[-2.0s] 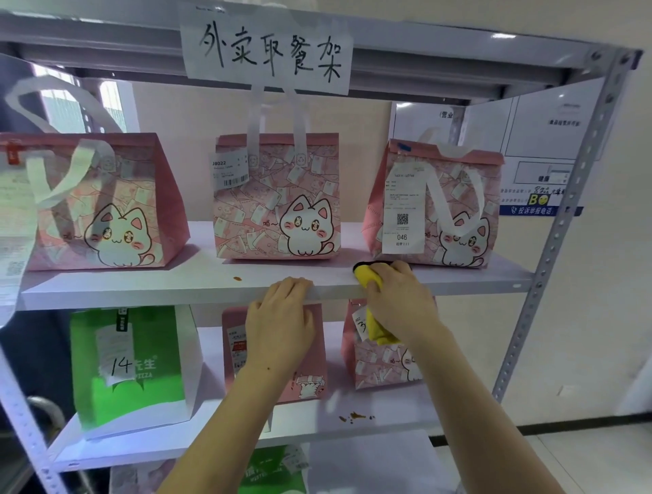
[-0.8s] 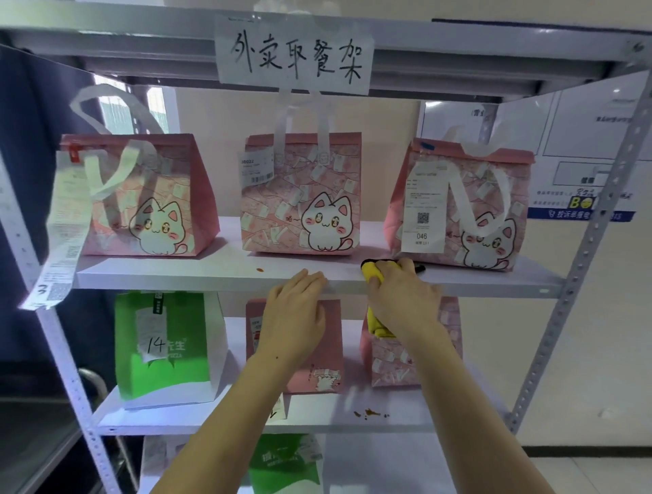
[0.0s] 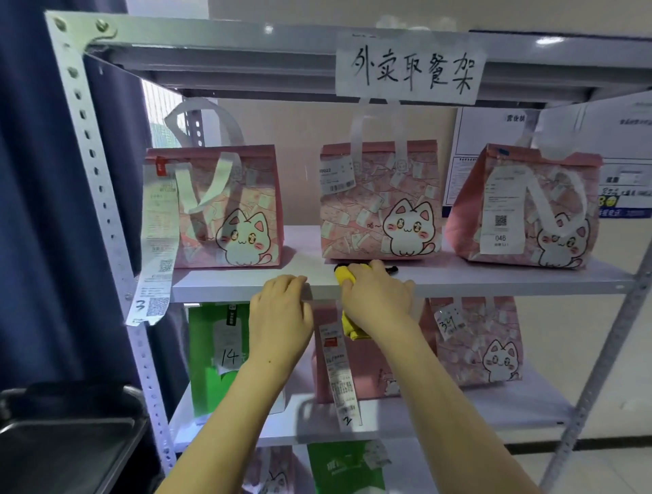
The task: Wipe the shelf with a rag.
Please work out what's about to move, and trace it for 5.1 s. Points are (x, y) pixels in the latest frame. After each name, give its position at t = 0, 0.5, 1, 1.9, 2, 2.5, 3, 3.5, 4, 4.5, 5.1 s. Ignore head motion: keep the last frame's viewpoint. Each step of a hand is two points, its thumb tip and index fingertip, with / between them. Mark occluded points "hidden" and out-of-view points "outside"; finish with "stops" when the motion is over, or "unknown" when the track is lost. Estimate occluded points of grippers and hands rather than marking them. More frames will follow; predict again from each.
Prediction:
yellow rag with black trim: (348, 295) (369, 297) (330, 295) (326, 296) (343, 309) (434, 396) (478, 430) (484, 420) (450, 414) (464, 419) (426, 424)
left hand: (299, 303)/(302, 283) (290, 307)/(296, 289) (269, 303)/(278, 284) (286, 328)/(289, 290) (299, 335)/(298, 298) (386, 425)/(387, 391) (421, 468)/(418, 434) (405, 473)/(405, 433) (400, 468)/(397, 429) (392, 464)/(391, 428) (391, 464)/(392, 426)
right hand: (352, 277)/(351, 269) (371, 280)/(366, 275) (331, 279)/(329, 265) (331, 307)/(327, 280) (349, 321)/(346, 293) (439, 404)/(434, 381) (486, 433)/(480, 412) (489, 425)/(482, 404) (449, 428)/(445, 402) (470, 422)/(463, 403) (430, 428)/(422, 408)

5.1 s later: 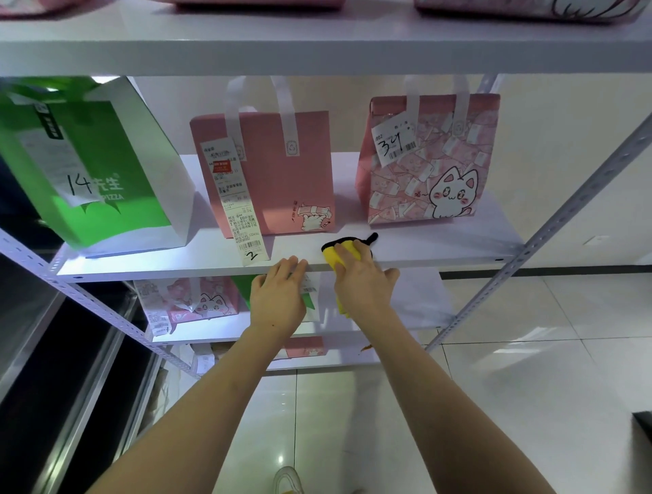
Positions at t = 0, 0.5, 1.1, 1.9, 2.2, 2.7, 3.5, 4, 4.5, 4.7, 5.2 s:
yellow rag with black trim: (341, 260) (369, 255) (365, 270) (372, 360) (367, 390) (384, 417) (380, 386) (385, 362) (379, 350) (377, 349) (376, 346)
left hand: (292, 296)/(302, 262) (293, 295)/(301, 261) (293, 299)/(301, 262) (311, 377)/(318, 344) (306, 399)/(316, 370) (333, 420)/(335, 391) (353, 401)/(352, 381) (352, 378)/(352, 360) (340, 380)/(342, 360) stops
right hand: (344, 264)/(342, 244) (373, 259)/(370, 240) (372, 274)/(363, 255) (379, 357)/(368, 342) (371, 386)/(364, 370) (391, 415)/(385, 399) (386, 388)/(385, 373) (391, 365)/(390, 355) (386, 349)/(383, 349) (384, 351)/(382, 346) (379, 348)/(380, 338)

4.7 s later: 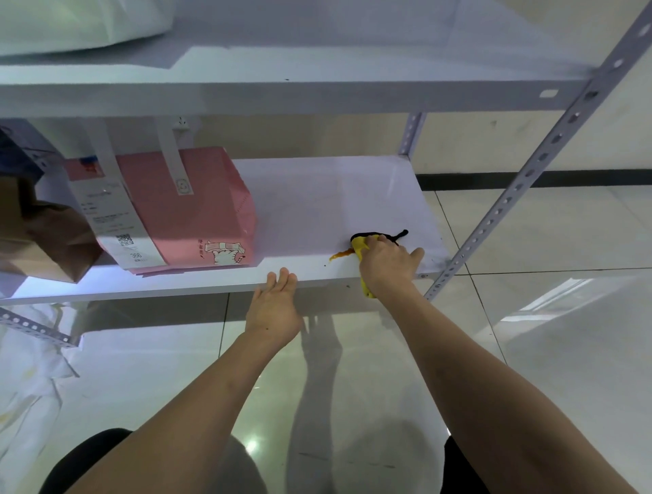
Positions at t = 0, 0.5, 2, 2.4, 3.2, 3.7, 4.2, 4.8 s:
yellow rag with black trim: (364, 255) (361, 252) (343, 272) (309, 276) (387, 277) (317, 296) (290, 309) hidden
left hand: (284, 313)/(291, 275) (282, 312)/(291, 271) (269, 311)/(288, 272) (270, 306)/(290, 271) (274, 312)/(291, 276) (273, 313)/(284, 282) (223, 326)/(247, 297) unknown
right hand: (377, 256)/(372, 250) (367, 254)/(370, 238) (350, 276)/(344, 259) (312, 282)/(308, 265) (397, 294)/(388, 273) (328, 298)/(322, 284) (297, 287)/(294, 271) unknown

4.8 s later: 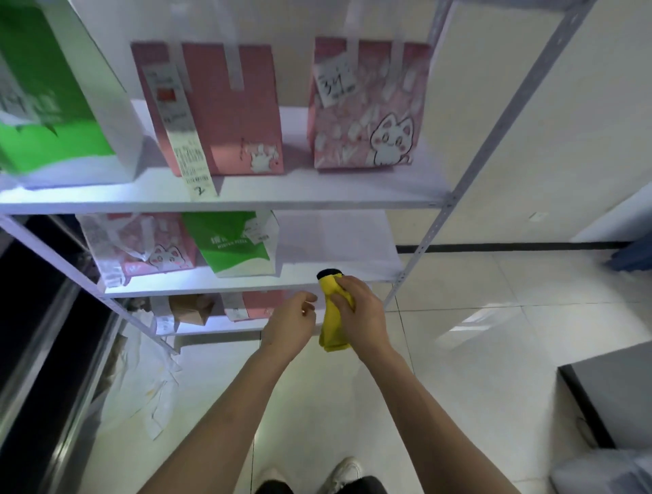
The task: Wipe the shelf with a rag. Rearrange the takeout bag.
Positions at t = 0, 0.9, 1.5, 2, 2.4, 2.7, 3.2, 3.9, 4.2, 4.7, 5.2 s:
yellow rag with black trim: (333, 309) (408, 159) (417, 162) (397, 177) (394, 184) stops
left hand: (306, 307)/(315, 299) (394, 181)/(390, 157) (389, 137)/(405, 116) (373, 163)/(373, 145) (374, 172)/(368, 162) (379, 184)/(379, 173) (384, 186)/(384, 180) (280, 164)/(287, 154) (172, 163)/(182, 151) (29, 210)/(49, 180) (25, 231)/(44, 197)
right hand: (334, 294)/(337, 280) (443, 129)/(451, 113) (453, 167)/(454, 159) (429, 167)/(441, 162) (423, 174)/(427, 170) (421, 177)/(421, 173) (404, 186)/(400, 186) (323, 180)/(320, 167) (240, 182)/(237, 166) (149, 216)/(152, 194) (159, 240)/(163, 217)

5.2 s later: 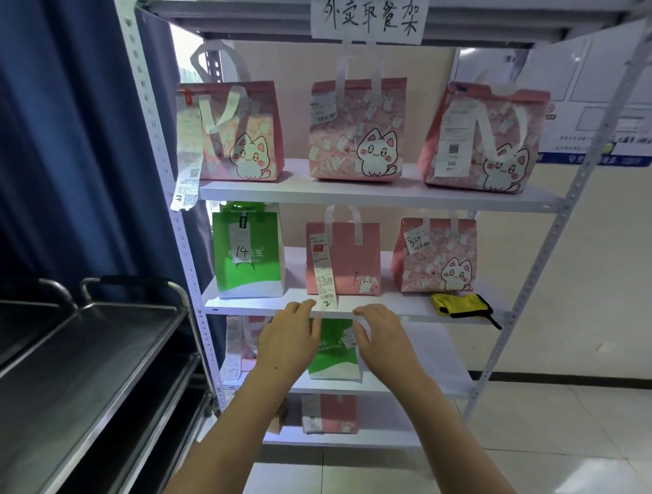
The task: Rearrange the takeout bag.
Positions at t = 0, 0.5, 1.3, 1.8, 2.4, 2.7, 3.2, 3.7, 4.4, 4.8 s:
plain pink takeout bag with long receipt: (343, 259) (343, 259) (343, 259) (343, 259) (343, 259) (344, 255) (344, 255) (341, 264) (341, 255) (368, 226)
left hand: (315, 311)/(313, 298) (295, 340)/(294, 330) (281, 292)/(280, 280) (303, 305)/(306, 298) (320, 295)/(315, 295) (320, 294)/(320, 298) (317, 268)/(308, 259) (313, 271)/(311, 263) (289, 259)/(288, 248) (312, 226)/(313, 213)
right hand: (359, 321)/(356, 310) (334, 341)/(331, 330) (311, 295)/(310, 287) (336, 303)/(335, 299) (353, 287)/(351, 283) (356, 278)/(353, 275) (369, 265)/(374, 253) (367, 270)/(369, 258) (378, 267)/(388, 245) (421, 226)/(422, 209)

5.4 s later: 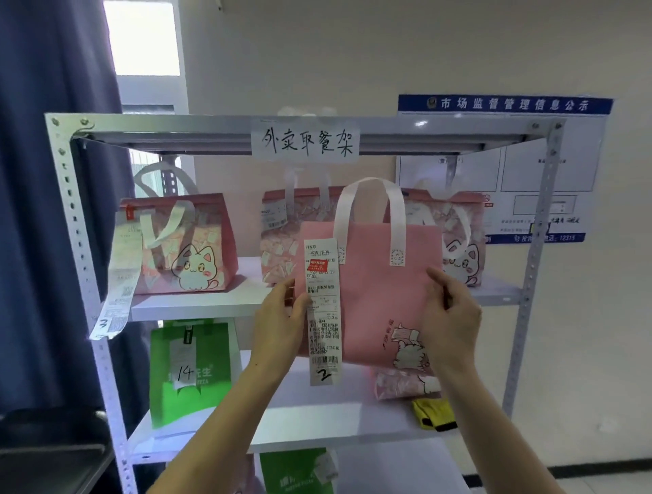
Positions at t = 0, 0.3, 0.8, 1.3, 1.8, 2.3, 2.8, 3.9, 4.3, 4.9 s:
plain pink takeout bag with long receipt: (370, 293) (387, 265) (401, 241) (410, 245) (409, 259) (398, 280) (383, 294) (339, 245) (323, 250) (311, 245)
pink patterned cat takeout bag: (290, 232) (290, 232) (300, 234) (305, 237) (303, 244) (273, 256) (203, 290) (258, 389) (274, 372) (270, 373)
left hand: (305, 291)/(304, 280) (325, 255)/(323, 252) (287, 230)/(283, 228) (276, 238)/(262, 232) (272, 245)/(273, 255) (239, 259)/(241, 275) (138, 302)/(146, 303) (200, 396)/(205, 402) (220, 382)/(227, 381) (217, 389)/(224, 384)
right hand: (436, 284)/(429, 267) (456, 252)/(450, 235) (462, 224)/(460, 209) (472, 227)/(468, 211) (478, 242)/(472, 224) (470, 268)/(463, 248) (465, 282)/(459, 262) (388, 232)/(383, 217) (369, 236)/(365, 226) (354, 230)/(346, 222)

